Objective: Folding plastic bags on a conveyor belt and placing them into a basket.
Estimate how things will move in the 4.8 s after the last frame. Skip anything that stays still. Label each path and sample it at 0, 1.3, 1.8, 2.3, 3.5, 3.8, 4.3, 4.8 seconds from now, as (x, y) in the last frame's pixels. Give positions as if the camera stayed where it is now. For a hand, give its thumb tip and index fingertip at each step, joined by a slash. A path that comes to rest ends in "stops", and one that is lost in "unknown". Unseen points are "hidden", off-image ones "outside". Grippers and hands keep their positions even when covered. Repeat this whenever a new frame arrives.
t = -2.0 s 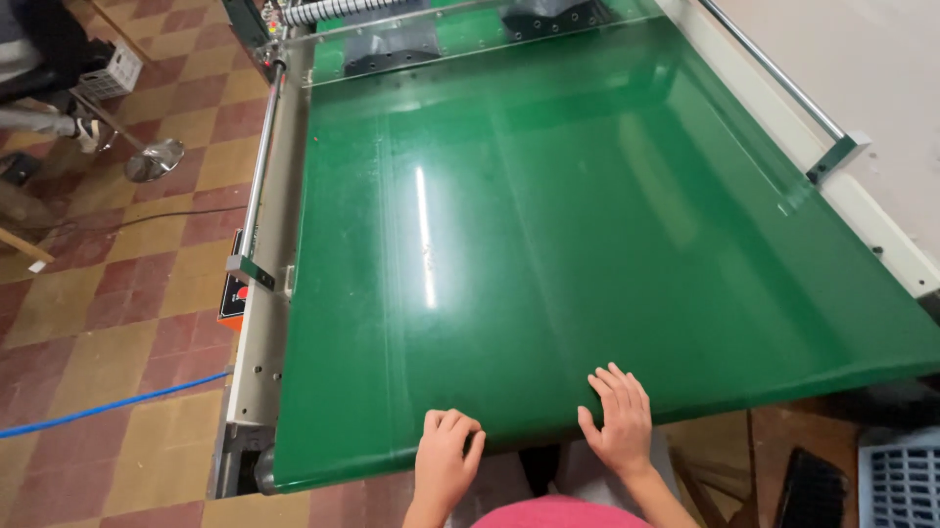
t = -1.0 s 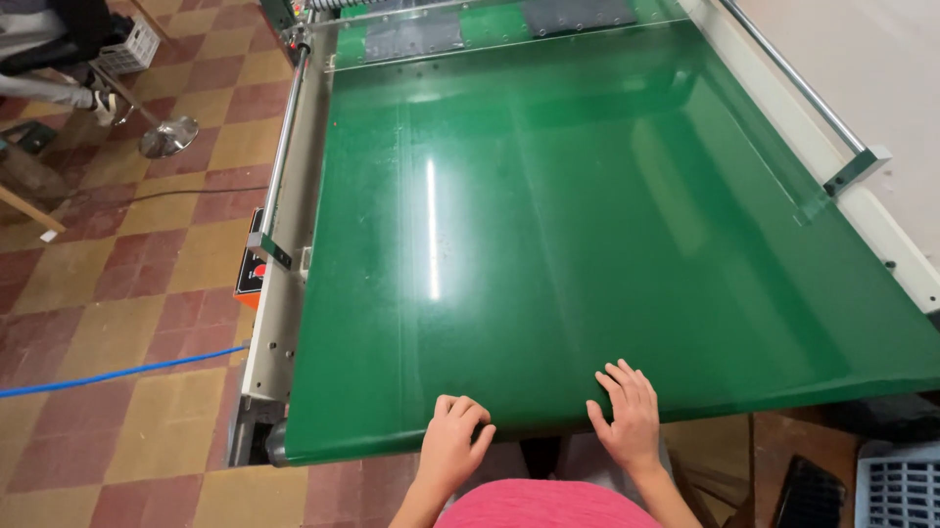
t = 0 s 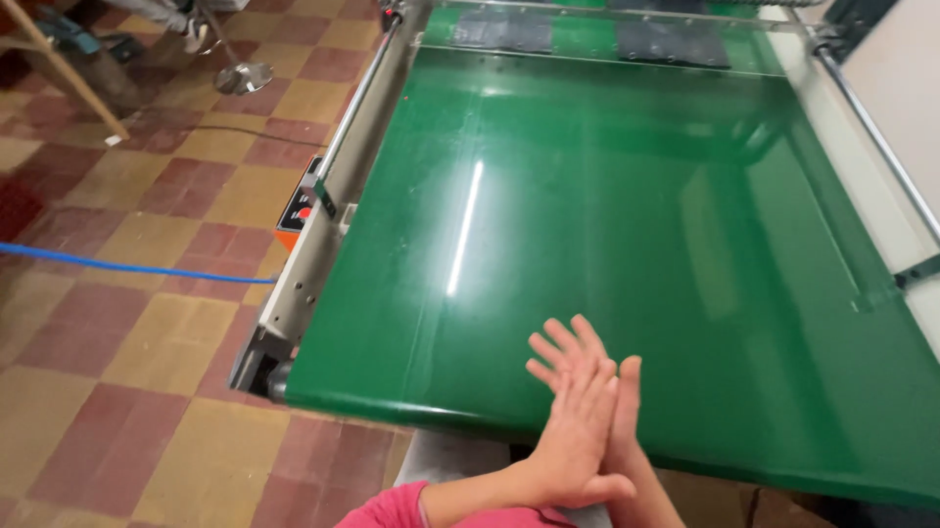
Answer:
black plastic bag: (670, 40) (670, 40) (670, 40) (670, 40) (670, 40) (670, 40) (670, 40) (781, 406)
left hand: (635, 487)/(612, 381) (537, 418)/(526, 372) (517, 423)/(510, 393) (522, 432)/(519, 409) (593, 500)/(606, 463) (600, 500)/(617, 448) (647, 501)/(670, 437) outside

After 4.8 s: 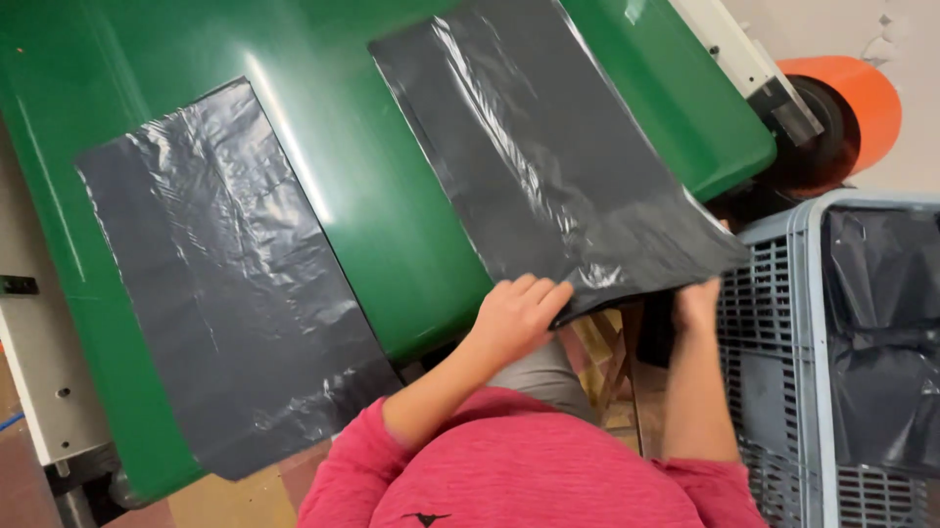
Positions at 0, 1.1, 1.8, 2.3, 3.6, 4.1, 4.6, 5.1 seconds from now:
black plastic bag: (551, 164) (519, 118) (531, 147) (555, 140) (547, 230) stops
black plastic bag: (235, 282) (235, 282) (235, 282) (235, 282) (266, 258) (310, 287) (333, 267) (309, 274)
left hand: (553, 320)/(562, 293) (441, 110)/(423, 98) (467, 178)/(441, 153) (499, 243)/(487, 213) (239, 409)/(209, 384) (195, 414)/(186, 391) (186, 241)/(166, 230) (101, 287)/(206, 264)
right hand: (682, 246)/(702, 222) (547, 85)/(547, 61) (561, 172)/(562, 151) (526, 213)/(526, 163) (352, 366)/(315, 355) (398, 318)/(387, 305) (315, 196)/(307, 160) (339, 247)/(321, 238)

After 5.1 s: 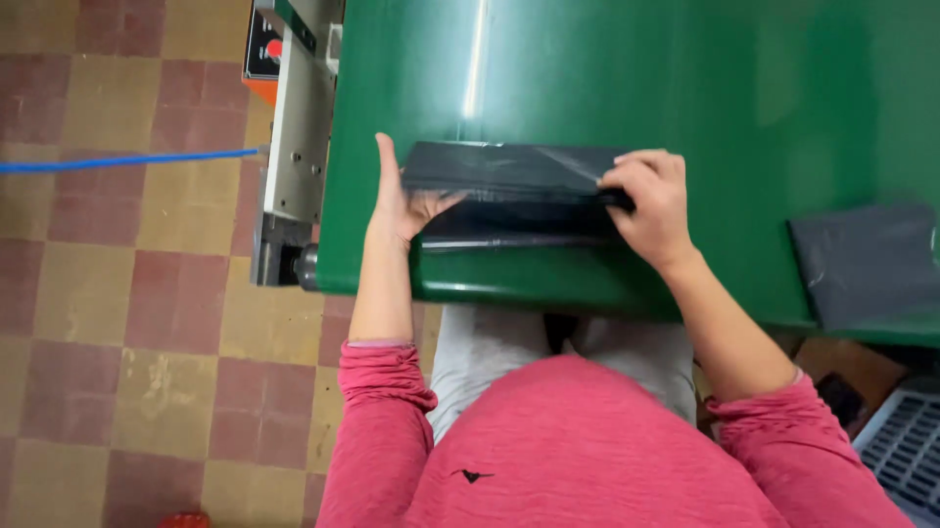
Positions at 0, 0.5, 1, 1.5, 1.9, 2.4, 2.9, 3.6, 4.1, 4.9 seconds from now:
black plastic bag: (867, 265) (867, 265) (867, 265) (867, 265) (867, 265) outside outside outside hidden hidden
black plastic bag: (517, 194) (517, 220) (542, 196) (560, 225) (892, 280) (934, 310) outside outside hidden hidden
left hand: (380, 135)/(458, 150) (443, 273)/(440, 260) (493, 180)/(498, 216) (534, 213)/(511, 207) (893, 275)/(906, 249) outside outside outside (829, 370)/(848, 338) (794, 385)/(850, 340)
right hand: (610, 198)/(606, 183) (526, 287)/(506, 248) (552, 266)/(543, 256) (589, 249)/(580, 239) outside outside outside outside outside (929, 372)/outside

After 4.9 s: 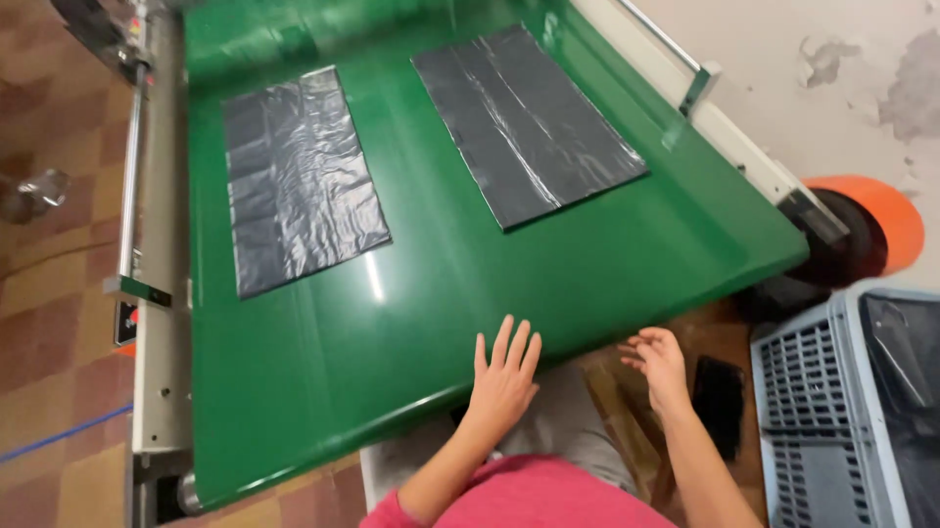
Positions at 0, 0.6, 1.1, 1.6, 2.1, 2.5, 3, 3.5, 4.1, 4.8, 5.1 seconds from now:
black plastic bag: (526, 125) (574, 256) (551, 249) (538, 245) (556, 263) (565, 274) (578, 281) (582, 290) (560, 309) stops
black plastic bag: (301, 179) (301, 179) (301, 179) (301, 179) (301, 179) (301, 179) (301, 179) (301, 179) (283, 312) (335, 329) (337, 323)
left hand: (535, 389)/(535, 337) (561, 391)/(579, 369) (474, 210)/(461, 204) (478, 203)/(463, 189) (446, 253)/(488, 260) (506, 335)/(500, 301) (527, 256)/(529, 286) (554, 271)/(533, 270) (259, 474)/(233, 429) (199, 309)/(197, 315) (209, 282)/(200, 286)
right hand: (640, 344)/(642, 332) (708, 345)/(728, 320) (617, 214)/(627, 204) (568, 191)/(564, 171) (624, 270)/(616, 259) (613, 305)/(608, 286) (568, 336)/(561, 328) (609, 318)/(608, 306) (374, 434)/(336, 408) (370, 255)/(372, 247) (338, 251)/(337, 228)

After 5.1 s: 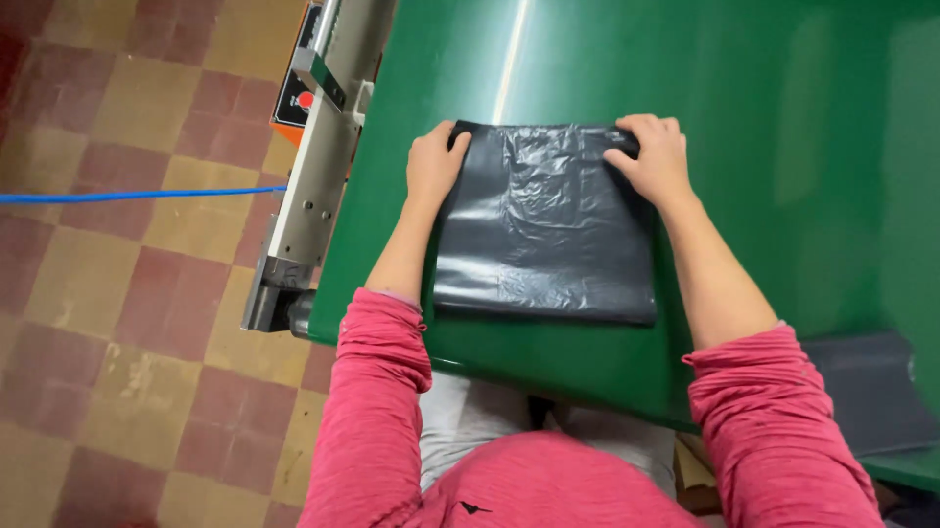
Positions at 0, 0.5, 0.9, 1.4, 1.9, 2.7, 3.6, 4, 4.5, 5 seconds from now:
black plastic bag: (869, 393) (869, 393) (869, 393) (869, 393) (869, 393) (923, 398) outside outside hidden hidden
black plastic bag: (546, 223) (543, 242) (542, 261) (594, 284) (626, 263) outside outside outside hidden hidden
left hand: (467, 135)/(454, 133) (416, 180)/(477, 191) (454, 267)/(431, 225) (547, 319)/(542, 319) (612, 248)/(588, 237) (939, 359)/(937, 311) outside (760, 435)/(762, 412) (800, 488)/(818, 471) (776, 472)/(792, 451)
right hand: (610, 156)/(622, 126) (614, 216)/(616, 201) (614, 304)/(611, 295) (556, 359)/(548, 336) (655, 294)/(638, 285) outside outside outside outside outside

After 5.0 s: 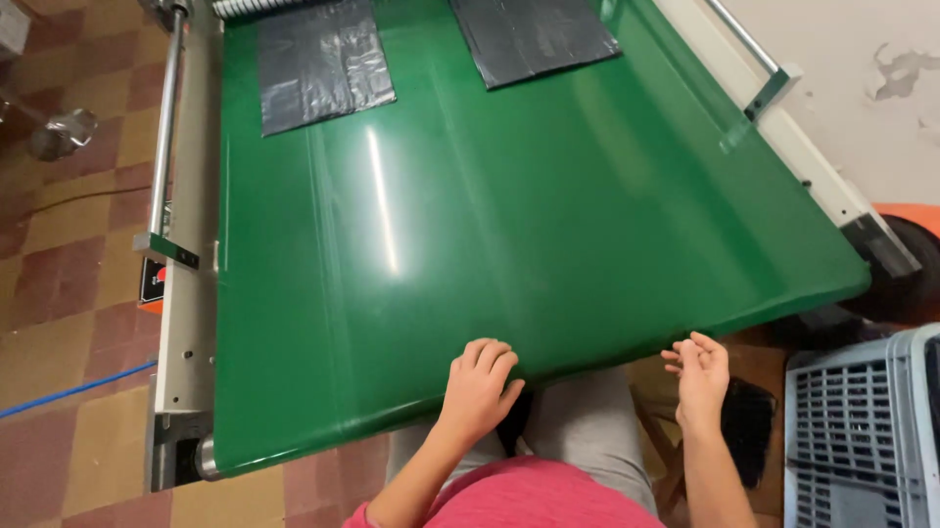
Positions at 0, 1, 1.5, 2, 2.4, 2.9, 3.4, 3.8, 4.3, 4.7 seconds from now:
black plastic bag: (535, 32) (619, 253) (612, 222) (592, 213) (592, 222) (618, 235) (604, 271) (598, 288) (592, 278) (592, 278)
left hand: (519, 383)/(513, 359) (609, 384)/(625, 368) (532, 192)/(526, 185) (519, 194)/(497, 177) (468, 224)/(521, 231) (537, 309)/(533, 282) (568, 246)/(556, 257) (508, 264)/(478, 242) (188, 294)/(135, 271) (177, 268)/(130, 260)
right hand: (688, 343)/(694, 335) (706, 402)/(721, 357) (679, 205)/(692, 185) (619, 191)/(622, 163) (651, 238)/(649, 225) (581, 321)/(576, 278) (635, 298)/(625, 290) (646, 308)/(670, 293) (452, 412)/(440, 405) (459, 391)/(445, 378)

